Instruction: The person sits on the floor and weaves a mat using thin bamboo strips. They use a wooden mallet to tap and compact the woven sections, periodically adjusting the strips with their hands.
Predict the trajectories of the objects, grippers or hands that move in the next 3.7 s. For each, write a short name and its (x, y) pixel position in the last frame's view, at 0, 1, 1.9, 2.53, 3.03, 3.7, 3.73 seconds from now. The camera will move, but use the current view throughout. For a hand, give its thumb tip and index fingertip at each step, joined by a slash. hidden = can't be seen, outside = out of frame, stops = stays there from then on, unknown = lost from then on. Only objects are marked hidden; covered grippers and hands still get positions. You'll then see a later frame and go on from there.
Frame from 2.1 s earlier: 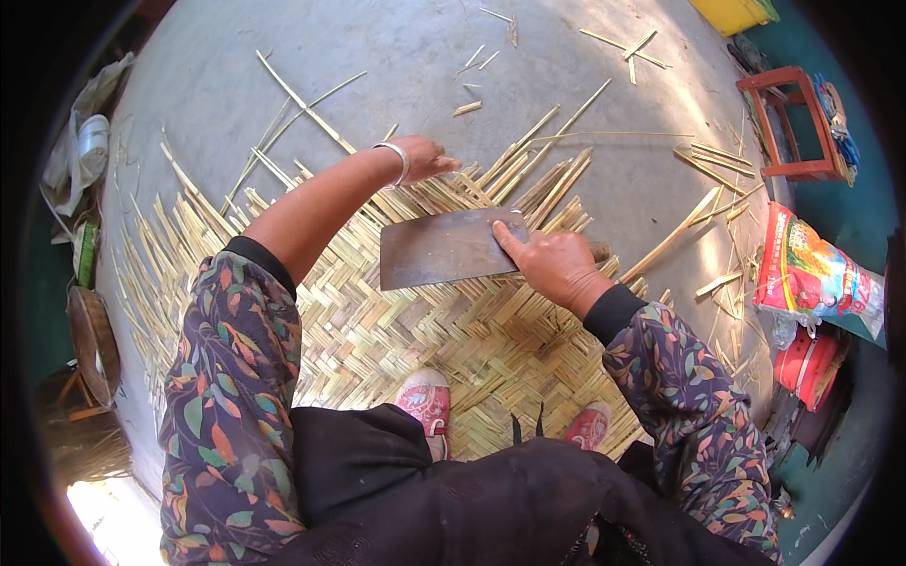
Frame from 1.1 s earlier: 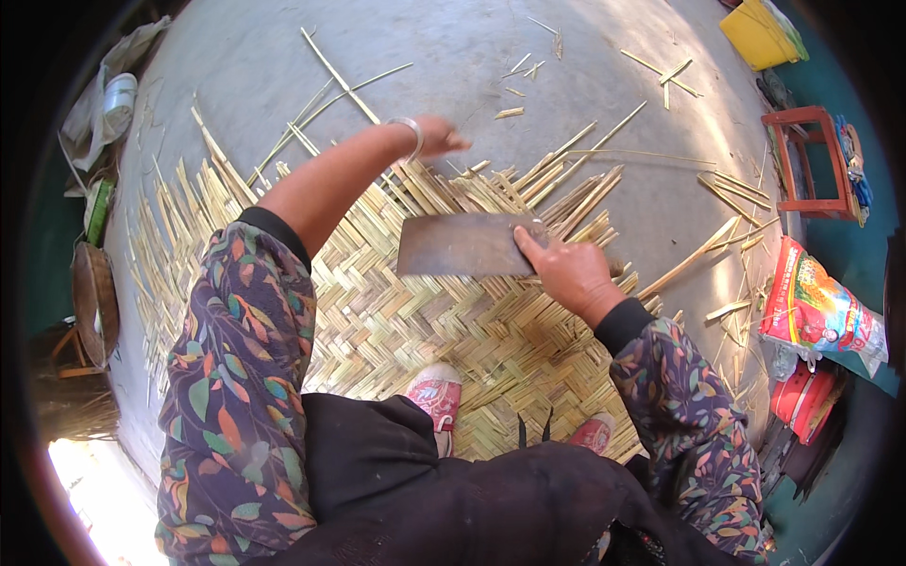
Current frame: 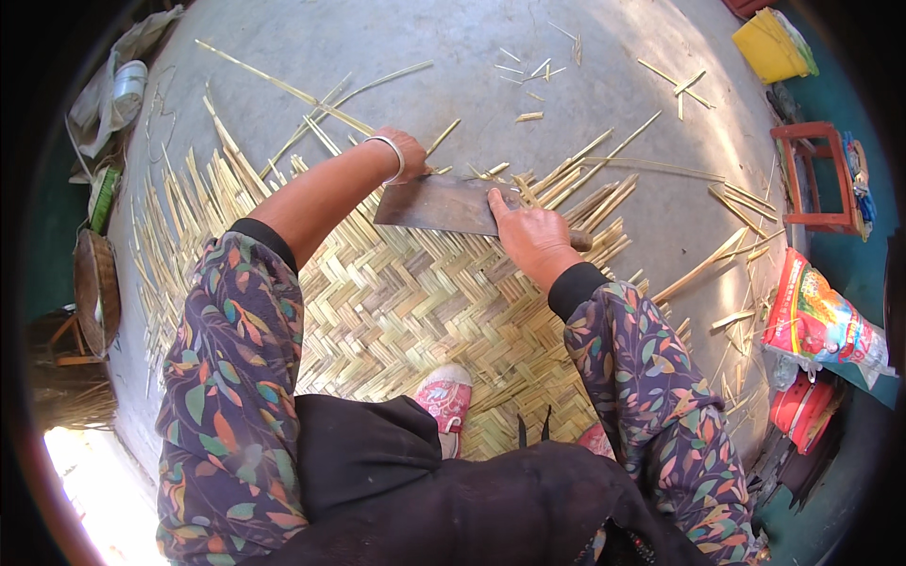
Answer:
metal cleaver with wooden handle: (456, 208) (463, 270) (566, 262) (567, 251) (564, 259) (582, 220) (581, 219)
long pale bamboo strip: (297, 92) (379, 77) (380, 88) stops
bunch of short bamboo strips: (603, 202) (603, 202) (620, 194) (627, 194) (623, 197) (473, 15) (465, 12)
left hand: (428, 172)/(403, 166) (532, 96)/(539, 66) (603, 212)/(590, 203) (621, 194)/(608, 207) (612, 198)/(597, 214) (506, 21)/(476, 16) (491, 26)/(463, 28)
right hand: (512, 221)/(499, 196) (523, 295)/(510, 263) (604, 302)/(595, 268) (604, 288)/(599, 258) (590, 284)/(590, 253) (610, 263)/(606, 251) (610, 260)/(608, 249)

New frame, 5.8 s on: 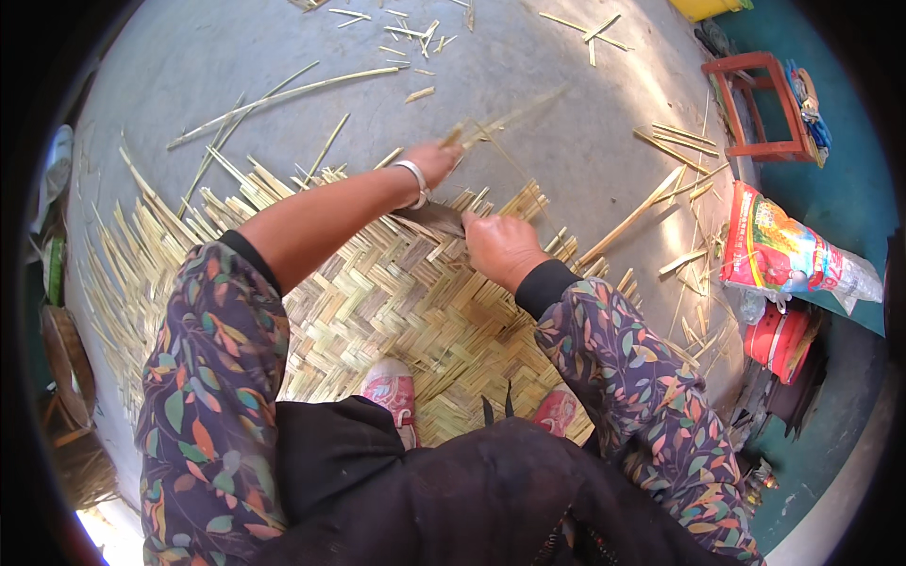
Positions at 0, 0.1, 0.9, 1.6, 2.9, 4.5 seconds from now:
metal cleaver with wooden handle: (444, 219) (443, 218) (426, 166) (388, 217) (389, 215) (381, 209)
long thin bamboo strips: (488, 125) (488, 114) (434, 96) stops
left hand: (470, 147)/(456, 166) (459, 139)/(445, 159) (347, 57)/(345, 77) (413, 171)/(393, 172) (435, 169)/(414, 155) (352, 43)/(351, 53)
right hand: (477, 233)/(477, 233) (477, 235)/(477, 235) (473, 194)/(481, 187) (434, 227)/(436, 227) (431, 231)/(434, 234) (435, 225)/(436, 223)

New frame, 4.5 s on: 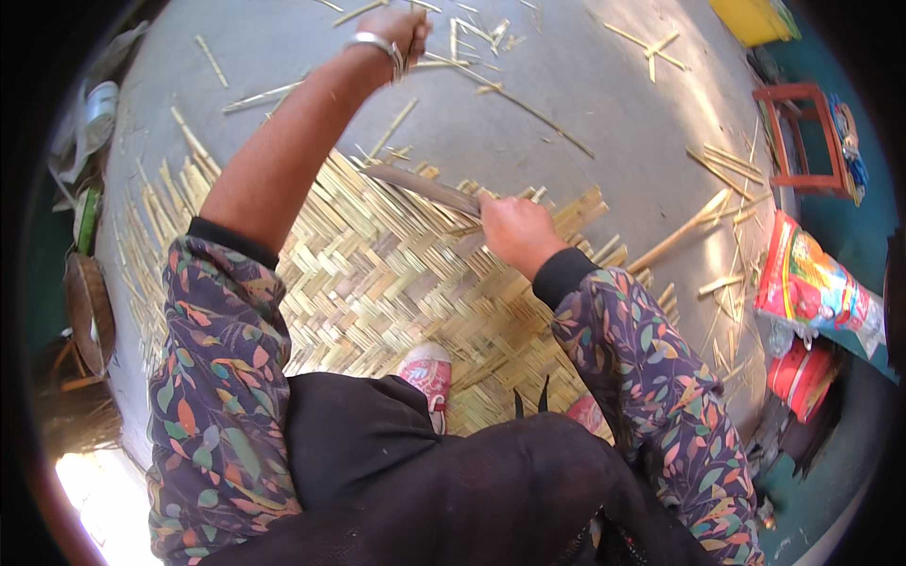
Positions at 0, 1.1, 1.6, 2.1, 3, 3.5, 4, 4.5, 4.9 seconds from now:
metal cleaver with wooden handle: (442, 194) (424, 174) (381, 173) (366, 204) (355, 204) (352, 205) (356, 202) (360, 202) (363, 205)
small bunch of bamboo strip ends: hidden hidden hidden (377, 161) (370, 162) (372, 163) (376, 162) (378, 152) (369, 143)
left hand: (427, 30)/(424, 39) (351, 155)/(326, 169) (371, 102)/(357, 108) (388, 153)/(381, 155) (385, 154)/(382, 163) (384, 158)/(376, 170) (397, 155)/(386, 167) (402, 139)/(397, 154) (382, 142)/(384, 156)
right hand: (494, 217)/(494, 215) (458, 195)/(469, 195) (414, 193)/(421, 189) (399, 220)/(401, 219) (398, 231)/(400, 226) stops

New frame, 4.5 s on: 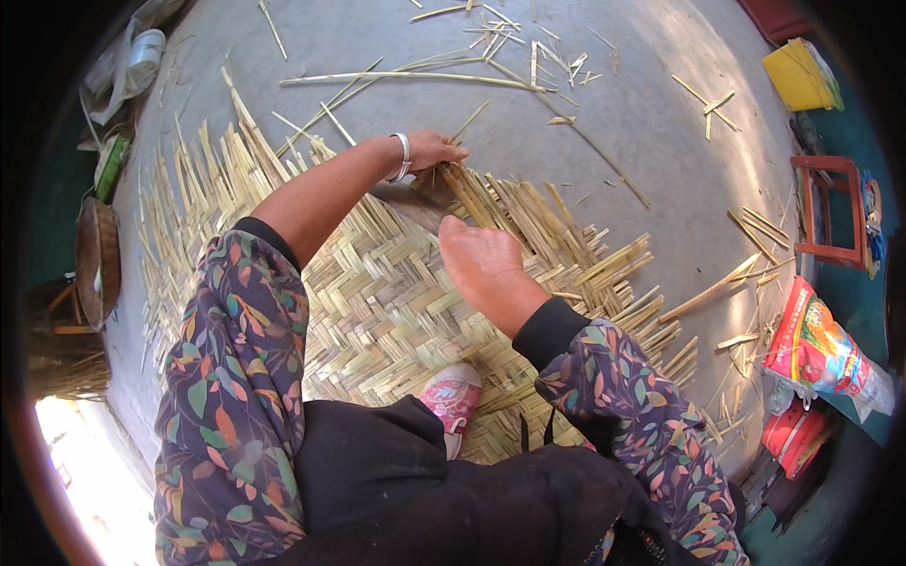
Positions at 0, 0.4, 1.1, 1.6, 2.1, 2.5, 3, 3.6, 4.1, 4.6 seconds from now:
metal cleaver with wooden handle: (420, 211) (422, 214) (416, 205) (428, 218) (476, 187) (441, 225) (422, 174) (425, 194) (433, 213) (442, 189)
small bunch of bamboo strip ends: (437, 161) (429, 151) (452, 59) (438, 71) stops
left hand: (469, 155)/(459, 168) (447, 154)/(445, 167) (459, 136)/(440, 100) (421, 187)/(415, 187) (372, 126)/(403, 101) (364, 154)/(388, 141) (369, 146)/(371, 144) (445, 146)/(426, 149) (385, 153)/(398, 150) (399, 157)/(395, 151)
right hand: (459, 247)/(461, 243) (459, 248)/(461, 244) (455, 245)/(459, 241) (455, 249)/(458, 243) (518, 232)/(518, 227) (512, 250)/(510, 248) (476, 193)/(476, 194) (460, 208)/(460, 202) (491, 233)/(492, 223) (492, 208)/(493, 206)

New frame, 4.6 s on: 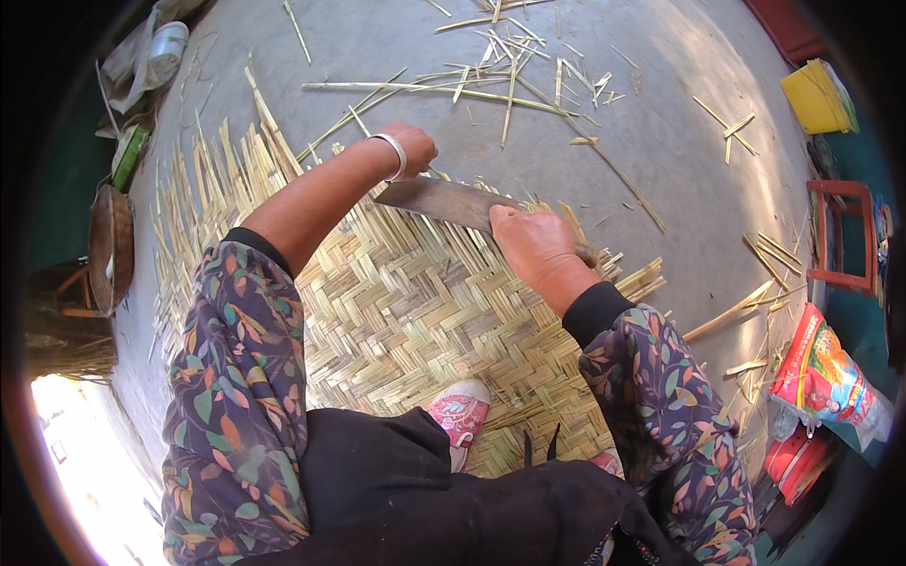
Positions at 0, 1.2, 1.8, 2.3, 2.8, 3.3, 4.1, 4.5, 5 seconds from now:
metal cleaver with wooden handle: (462, 205) (432, 196) (491, 269) (504, 326) (505, 311) (505, 319) (512, 309) (434, 299) (306, 222)
left hand: (419, 169)/(415, 163) (387, 165)/(381, 165) (286, 190)/(263, 185) (366, 462)/(347, 462) (385, 458)/(366, 456) unknown
right hand: (511, 227)/(512, 225) (476, 213)/(478, 212) (550, 309)/(551, 303) (557, 353)/(558, 346) (559, 336)/(560, 327) (565, 339)/(563, 326) (560, 324)/(560, 313) (479, 323)/(482, 304) (335, 237)/(344, 223)

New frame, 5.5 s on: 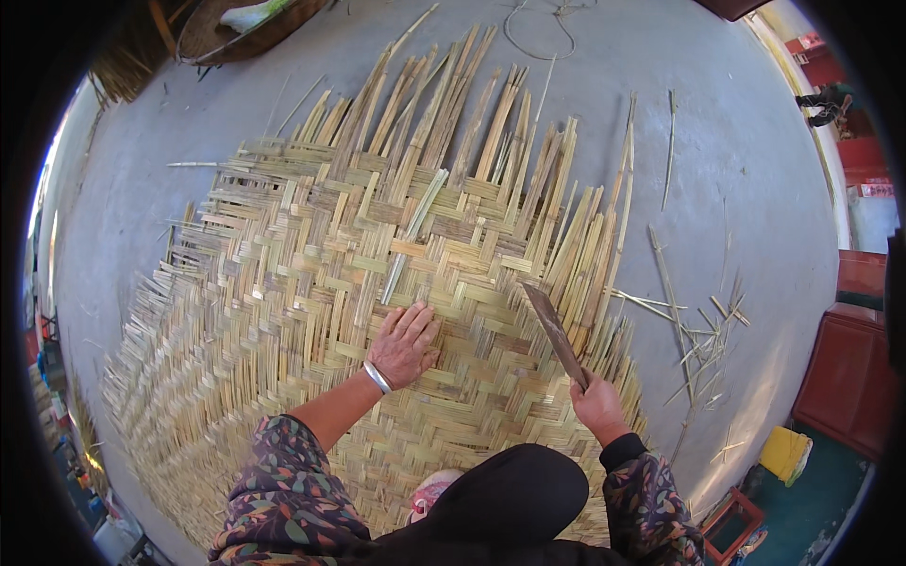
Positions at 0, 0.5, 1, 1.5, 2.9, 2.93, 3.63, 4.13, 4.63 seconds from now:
metal cleaver with wooden handle: (558, 338) (557, 340) (561, 334) (546, 324) (523, 337) (522, 341) (595, 355) (586, 325) (583, 321)
wide tan bamboo strip: (626, 158) (626, 158) (626, 158) (626, 158) (626, 158) (626, 158) (605, 174) (597, 161) (697, 246)
left hand: (433, 355)/(435, 323) (434, 355)/(437, 325) (433, 351)/(437, 320) (435, 344)/(430, 312) (611, 291)/(613, 285) (609, 272)/(613, 267) (578, 254)/(582, 246) (581, 261)/(578, 255) (691, 276)/(703, 277)
right hand: (574, 381)/(575, 372) (574, 386)/(576, 373) (576, 377)/(579, 364) (567, 372)/(566, 361) (542, 389)/(541, 371) (541, 393)/(540, 373) (604, 413)/(609, 379) (597, 381)/(605, 344) (588, 380)/(601, 343)

